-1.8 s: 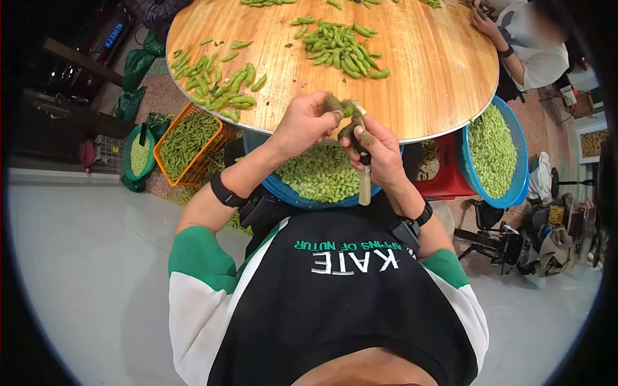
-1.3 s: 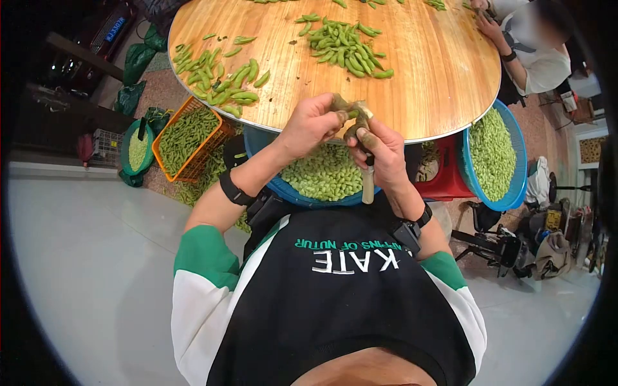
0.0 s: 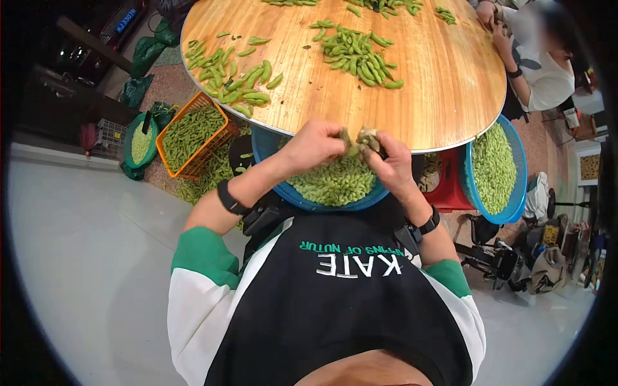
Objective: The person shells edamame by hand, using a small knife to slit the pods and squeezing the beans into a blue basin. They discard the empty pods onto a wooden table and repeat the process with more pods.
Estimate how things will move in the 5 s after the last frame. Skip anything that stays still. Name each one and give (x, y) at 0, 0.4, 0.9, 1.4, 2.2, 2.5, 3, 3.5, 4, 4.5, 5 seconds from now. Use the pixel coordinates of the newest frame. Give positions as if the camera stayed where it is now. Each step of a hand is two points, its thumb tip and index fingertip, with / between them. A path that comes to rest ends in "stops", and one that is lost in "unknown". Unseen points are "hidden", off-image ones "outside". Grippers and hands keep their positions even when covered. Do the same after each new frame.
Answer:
small knife with cream handle: (379, 154) (374, 165) (368, 165) (379, 177) (378, 180) (382, 192) (380, 192) (380, 171) (382, 147) (388, 156) (378, 162)
green edamame pod: hidden hidden (326, 45) (366, 116) (363, 123) (366, 133) (367, 126) (363, 127) (360, 144) (365, 154) (349, 143)
left hand: (343, 150)/(341, 153) (275, 78)/(279, 75) (322, 54)/(320, 47) (359, 123)/(356, 113) (357, 132)/(355, 128) (350, 135)/(359, 130) (357, 135)/(355, 132) (355, 129)/(355, 139) (355, 149)/(349, 147) (354, 163)/(356, 155) (335, 146)/(340, 141)
right hand: (365, 151)/(364, 140) (363, 167)/(358, 148) (357, 162)/(356, 150) (380, 132)/(366, 121) (378, 134)/(366, 130) (380, 142)/(368, 145) (382, 137)/(366, 128) (368, 140)/(367, 122) (368, 142)/(373, 130) (377, 152)/(383, 143) (364, 158)/(368, 150)

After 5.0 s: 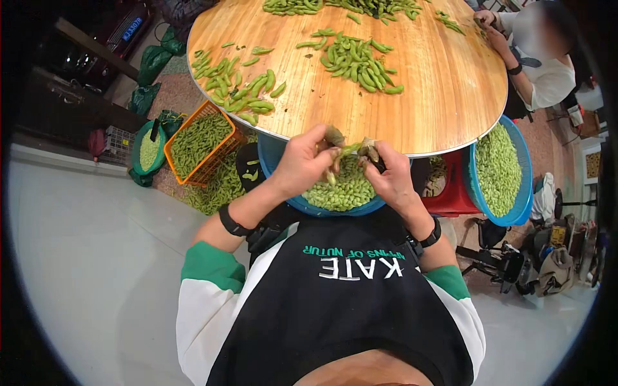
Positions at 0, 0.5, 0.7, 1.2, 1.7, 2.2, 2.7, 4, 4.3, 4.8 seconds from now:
small knife with cream handle: (379, 166) (364, 180) (367, 170) (382, 179) (380, 184) (384, 191) (381, 196) (396, 161) (389, 174) (396, 165)
green edamame pod: (307, 44) (307, 44) (307, 44) (372, 119) (372, 124) (369, 136) (365, 134) (357, 139) (326, 140) hidden
left hand: (335, 151)/(341, 146) (276, 53)/(282, 48) (298, 45)/(302, 38) (357, 118)/(358, 125) (357, 128)/(357, 131) (352, 129)/(362, 132) (351, 146)/(346, 138) (342, 152)/(346, 150) (310, 137)/(322, 128) (311, 41)/(310, 38)
right hand: (365, 163)/(368, 154) (354, 184)/(347, 170) (355, 169)/(345, 151) (380, 138)/(368, 120) (379, 145)/(367, 141) (383, 147)/(370, 147) (380, 148)/(369, 148) (380, 141)/(384, 134) (368, 154)/(364, 146) (386, 136)/(381, 126)

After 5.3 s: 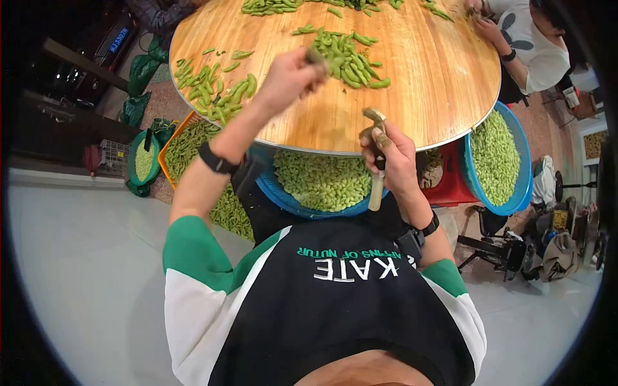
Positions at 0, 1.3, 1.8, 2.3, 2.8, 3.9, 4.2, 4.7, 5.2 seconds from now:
small knife with cream handle: (379, 173) (375, 189) (378, 198) (370, 189) (371, 154) (365, 176) (369, 173) (386, 176) (388, 181)
green edamame pod: (326, 68) (364, 134) (357, 137) (354, 137) (351, 154) hidden hidden hidden hidden
green edamame pod: hidden hidden hidden hidden hidden hidden hidden (366, 97) (376, 124)
left hand: (323, 71)/(324, 70) (350, 133)/(349, 134) (342, 148)/(341, 138) (340, 137)/(345, 143) (344, 161)/(341, 158) (261, 118)/(264, 114) (344, 75)/(350, 73) (360, 100)/(355, 96) (366, 129)/(367, 131)
right hand: (378, 130)/(366, 116) (370, 150)/(359, 143) (373, 141)/(368, 151) (364, 146)/(351, 137) (358, 144)/(362, 133) (351, 176)/(352, 166) (353, 171)/(346, 153) (386, 135)/(380, 118) (387, 139)/(373, 133)

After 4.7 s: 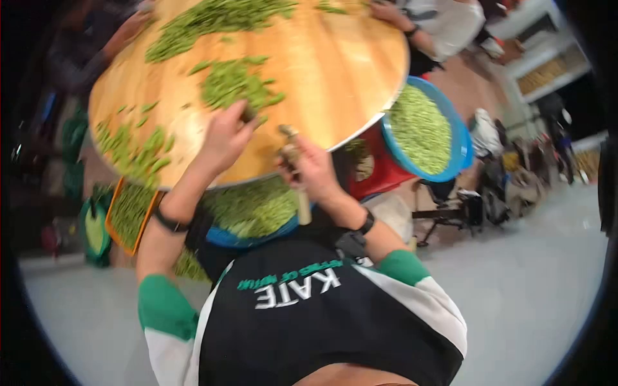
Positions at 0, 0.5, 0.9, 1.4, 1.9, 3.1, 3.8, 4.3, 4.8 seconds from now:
small knife with cream handle: (299, 188) (300, 193) (305, 195) (298, 194) (286, 178) (293, 200) (291, 194) (288, 199) (290, 202)
green edamame pod: (259, 119) (273, 143) (271, 147) (271, 156) (260, 169) hidden hidden hidden hidden
green edamame pod: hidden hidden hidden hidden hidden hidden (264, 138) (260, 147) (260, 154)
left hand: (254, 124)/(249, 121) (265, 150)/(267, 152) (262, 153)/(263, 152) (261, 153)/(264, 156) (250, 173)/(252, 177) (230, 115)/(235, 111) (253, 149)/(258, 139) (251, 158)/(255, 152) (245, 153)/(255, 149)
right hand: (287, 149)/(279, 134) (286, 154)/(272, 152) (286, 161)/(270, 155) (284, 165)/(267, 153) (268, 179)/(261, 164) (274, 186)/(264, 174) (281, 152)/(268, 147) (277, 158)/(262, 154) (278, 157)/(265, 158)

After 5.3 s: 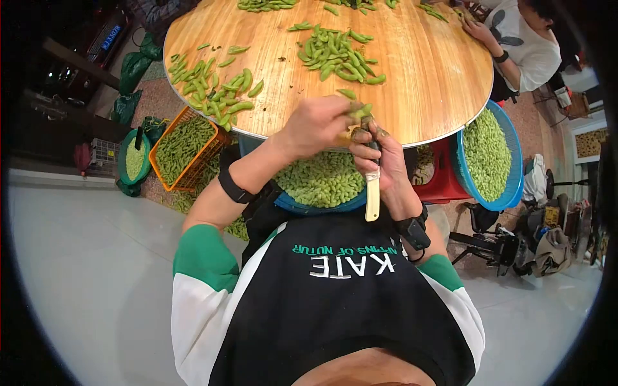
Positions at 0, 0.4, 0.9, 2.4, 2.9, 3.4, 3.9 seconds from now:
small knife with cream handle: (374, 179) (369, 172) (379, 144) (354, 196) (374, 174) (384, 173) (376, 177)
green edamame pod: (360, 113) (353, 117) (355, 135) (380, 110) hidden hidden hidden
green edamame pod: (347, 94) (347, 94) (347, 94) (347, 94) (347, 94) (355, 98) (360, 124)
left hand: (349, 118)/(353, 110) (342, 106)/(349, 113) (347, 141)/(342, 137) (369, 129)/(374, 120) (252, 77)/(252, 68) (349, 98)/(349, 93) (356, 127)/(353, 130)
right hand: (376, 124)/(367, 123) (369, 129)/(360, 125) (362, 137)/(364, 118) (347, 200)/(345, 189) (354, 175)/(363, 167) (388, 131)/(377, 115) (373, 142)/(359, 129)

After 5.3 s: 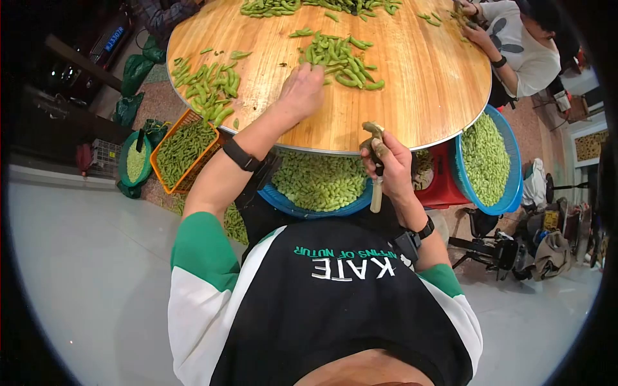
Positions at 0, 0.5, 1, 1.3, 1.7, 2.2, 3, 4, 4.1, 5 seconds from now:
small knife with cream handle: (377, 176) (371, 176) (373, 178) (372, 179) (370, 179) (369, 181) (376, 170) (365, 173) (360, 173) (372, 176)
green edamame pod: (324, 81) (356, 118) (357, 125) (355, 124) (353, 127) (354, 127) (356, 148) hidden hidden hidden
left hand: (316, 84)/(316, 78) (341, 119)/(340, 119) (346, 129)/(343, 135) (343, 131)/(337, 134) (343, 128)/(348, 131) (342, 136)/(342, 128) (340, 159)/(340, 156) (252, 59)/(256, 51) (276, 49)/(281, 41) (328, 82)/(330, 73)
right hand: (376, 142)/(365, 126) (371, 135)/(359, 128) (371, 139)/(357, 123) (368, 142)/(354, 125) (367, 137)/(353, 131) (366, 132)/(349, 120) (360, 157)/(361, 153) (347, 176)/(350, 168) (343, 176)/(346, 168) (369, 140)/(357, 122)

